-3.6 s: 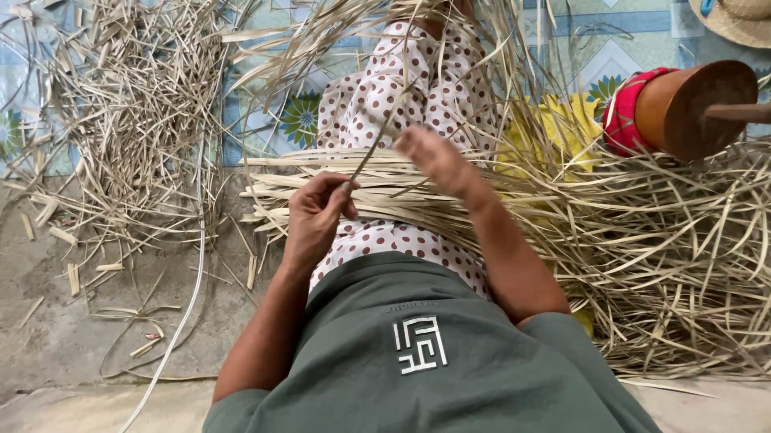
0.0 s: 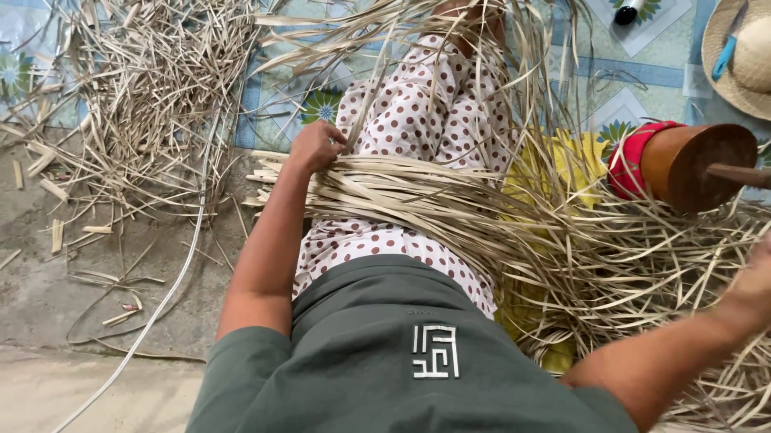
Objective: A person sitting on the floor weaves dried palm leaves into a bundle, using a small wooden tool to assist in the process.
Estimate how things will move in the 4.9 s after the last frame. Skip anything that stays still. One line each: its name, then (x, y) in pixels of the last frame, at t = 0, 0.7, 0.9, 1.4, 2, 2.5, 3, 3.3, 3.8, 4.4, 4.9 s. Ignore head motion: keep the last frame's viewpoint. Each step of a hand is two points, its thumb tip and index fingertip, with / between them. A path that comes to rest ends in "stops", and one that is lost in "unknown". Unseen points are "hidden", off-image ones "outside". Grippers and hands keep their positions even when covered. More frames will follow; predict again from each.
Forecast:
flat wooden scraper stick: hidden (386, 89) (388, 90) (389, 94) (486, 130) (415, 96) (361, 99) (406, 121) (461, 97) (437, 125) (446, 122)
single dried palm leaf strip: (369, 96) (352, 80) (364, 52) (408, 91) (397, 120) (370, 87) (404, 98) (335, 97) (390, 91) (398, 106) (372, 104)
left hand: (350, 148)/(347, 148) (332, 96)/(338, 94) (343, 92)/(346, 93) (386, 115)/(388, 123) (296, 114)/(289, 127) (299, 80)/(304, 89) (335, 86)/(354, 99) (235, 43)/(260, 61) (235, 62)/(320, 52) (349, 86)/(361, 91) (255, 71)/(306, 64)
right hand: outside (395, 109)/(400, 114) (396, 110)/(400, 116) (390, 103)/(396, 133) (500, 116)/(487, 148) (419, 87)/(403, 111) (363, 116)/(359, 123) (409, 125)/(396, 146) (459, 101)/(446, 118) (444, 121)/(428, 143) (453, 116)/(435, 138)

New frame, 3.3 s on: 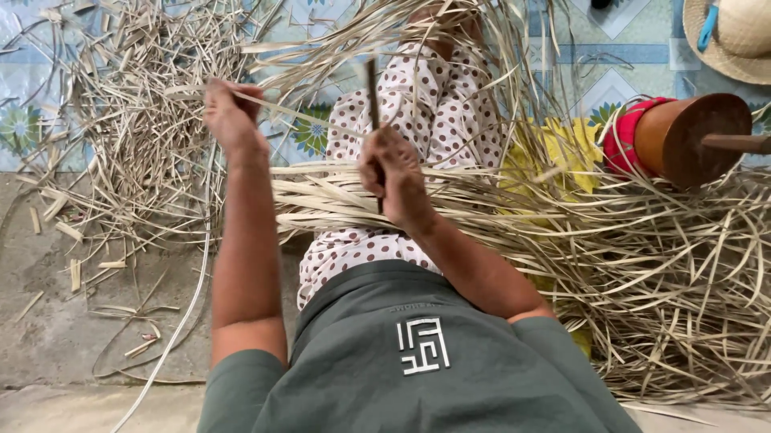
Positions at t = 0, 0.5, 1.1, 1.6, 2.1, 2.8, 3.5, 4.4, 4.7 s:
flat wooden scraper stick: (376, 132) (426, 102) (409, 131) (417, 127) (397, 141) (401, 124) (468, 128) (376, 119) (638, 89)
single dried palm leaf strip: (307, 117) (358, 105) (370, 117) (344, 118) (313, 116) (382, 140) (367, 120) (367, 129) (291, 117)
left hand: (208, 78)/(234, 92) (205, 98)/(286, 76) (321, 104)/(334, 106) (227, 103)/(276, 88) (344, 124)/(353, 130) (369, 146)/(371, 118) (258, 119)/(266, 131) (347, 144)/(356, 150) (268, 144)/(277, 149)
right hand: (379, 135)/(370, 157) (425, 106)/(415, 124) (415, 126)/(404, 150) (423, 120)/(410, 144) (399, 136)/(390, 159) (399, 136)/(395, 153) (475, 118)/(461, 146) (393, 142)/(378, 104) (644, 60)/(651, 32)

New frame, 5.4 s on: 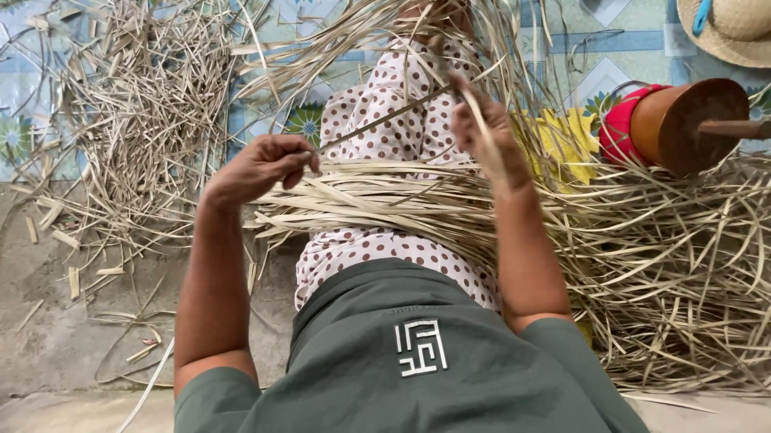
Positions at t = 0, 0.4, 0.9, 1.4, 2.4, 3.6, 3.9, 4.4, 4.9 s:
flat wooden scraper stick: (455, 96) (620, 90) (503, 58) (686, 162) (600, 149) (494, 142) (468, 140) (485, 101) (574, 88)
single dried palm leaf strip: (383, 119) (275, 85) (442, 39) hidden hidden hidden hidden hidden hidden
small bunch of dried palm leaf strips: hidden hidden hidden hidden hidden (515, 112) (530, 120) (516, 110) (519, 143)
left hand: (306, 158)/(315, 168) (236, 114)/(248, 124) (413, 75)/(413, 10) (250, 144)/(251, 130) (165, 132)/(158, 136) (405, 146)/(410, 161) (433, 158)/(428, 167) (454, 172)/(442, 183) (433, 213)/(429, 229)
right hand: (463, 105)/(459, 74) (629, 74)/(634, 46) (486, 56)/(462, 56) (756, 144)/(721, 158) (571, 140)/(569, 136) unknown

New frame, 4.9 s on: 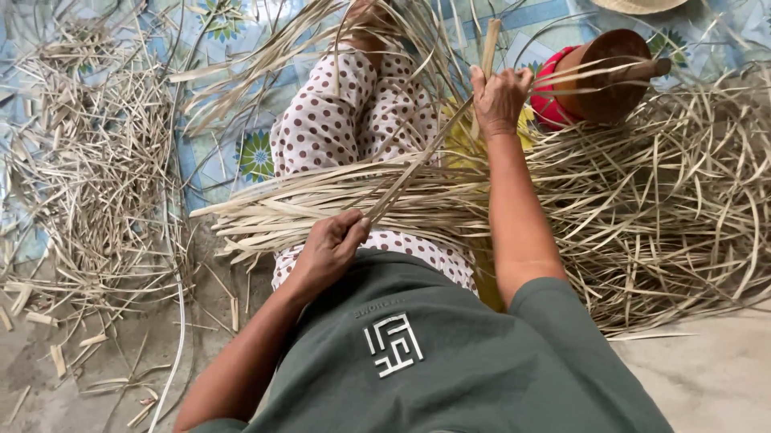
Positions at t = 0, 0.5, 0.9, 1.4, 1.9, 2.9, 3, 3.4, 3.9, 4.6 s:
flat wooden scraper stick: (484, 78) (371, 166) (430, 109) (496, 73) (393, 185) (546, 64) (493, 92) (338, 162) (470, 70) (379, 105)
small bunch of dried palm leaf strips: (440, 138) (444, 134) (415, 147) (436, 147) (423, 140) (396, 148) (398, 130) (422, 132) (401, 129) (372, 151)
left hand: (366, 221)/(367, 237) (372, 196)/(370, 198) (382, 216)/(374, 229) (352, 239)/(347, 261) (354, 192)/(352, 215) (333, 215)/(341, 217) (335, 201)/(337, 202) (335, 189)/(337, 205) (329, 211)/(330, 230) (338, 216)/(333, 234)
right hand: (477, 63)/(484, 82) (361, 172)/(380, 176) (417, 109)/(432, 121) (489, 64)/(494, 88) (352, 199)/(354, 185) (529, 53)/(526, 43) (481, 86)/(477, 77) (326, 164)/(350, 169) (449, 68)/(459, 83) (366, 112)/(383, 126)

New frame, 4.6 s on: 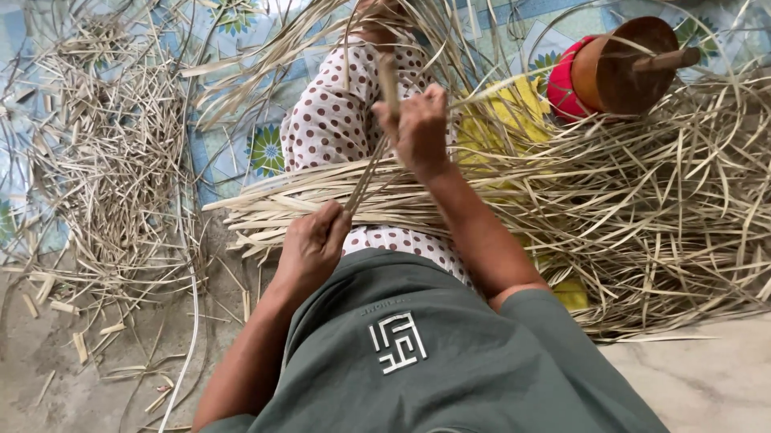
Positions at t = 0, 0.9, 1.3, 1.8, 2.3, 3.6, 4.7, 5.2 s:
flat wooden scraper stick: (390, 99) (344, 177) (424, 83) (380, 178) (272, 117) (324, 148) (304, 143) (337, 160)
small bunch of dried palm leaf strips: (383, 147) (400, 137) (383, 153) (328, 112) (311, 125) (250, 189) (274, 161) (257, 163)
left hand: (348, 214)/(344, 233) (357, 206)/(352, 220) (341, 215)/(342, 234) (287, 134)/(283, 117) (260, 139)/(243, 120) (69, 216)/(58, 213) (223, 146)/(248, 143) (150, 152)/(174, 144)
right hand: (377, 106)/(394, 120) (337, 187)/(355, 187) (415, 81)/(426, 105) (385, 181)/(381, 188) (285, 137)/(275, 151) (337, 145)/(323, 171) (324, 146)/(304, 173) (349, 144)/(333, 183)

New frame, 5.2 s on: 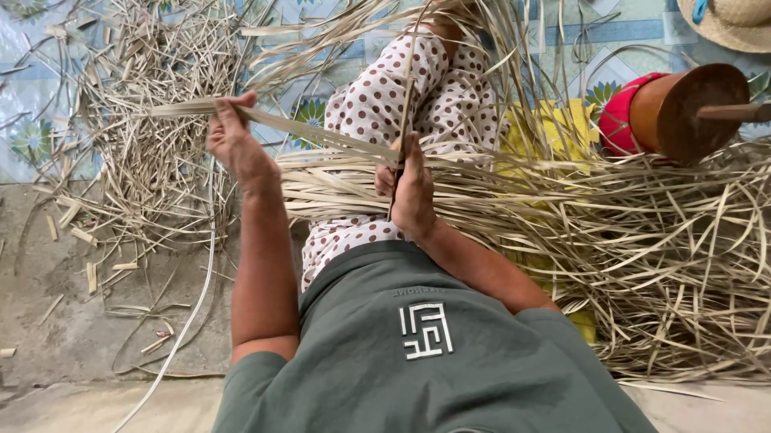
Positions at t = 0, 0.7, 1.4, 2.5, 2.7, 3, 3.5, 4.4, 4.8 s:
flat wooden scraper stick: (401, 147) (373, 122) (354, 115) (392, 109) (396, 95) (383, 98) (387, 120) (424, 96) (412, 103)
small bunch of dried palm leaf strips: (319, 133) (274, 119) (295, 116) (323, 118) (345, 113) (338, 114) (343, 123) (363, 125) (360, 118)
left hand: (217, 101)/(241, 99) (55, 124)/(82, 92) (348, 123)/(362, 127) (269, 118)/(307, 95) (358, 120)/(382, 112) (357, 120)/(377, 118) (301, 108)/(323, 110) (406, 115)/(429, 133) (378, 108)/(399, 121)
right hand: (419, 133)/(390, 169) (393, 102)/(370, 141) (369, 122)/(349, 149) (411, 96)/(384, 134) (394, 101)/(382, 108) (391, 113)/(373, 129) (405, 115)/(382, 150) (426, 105)/(411, 112) (421, 120)/(403, 114)

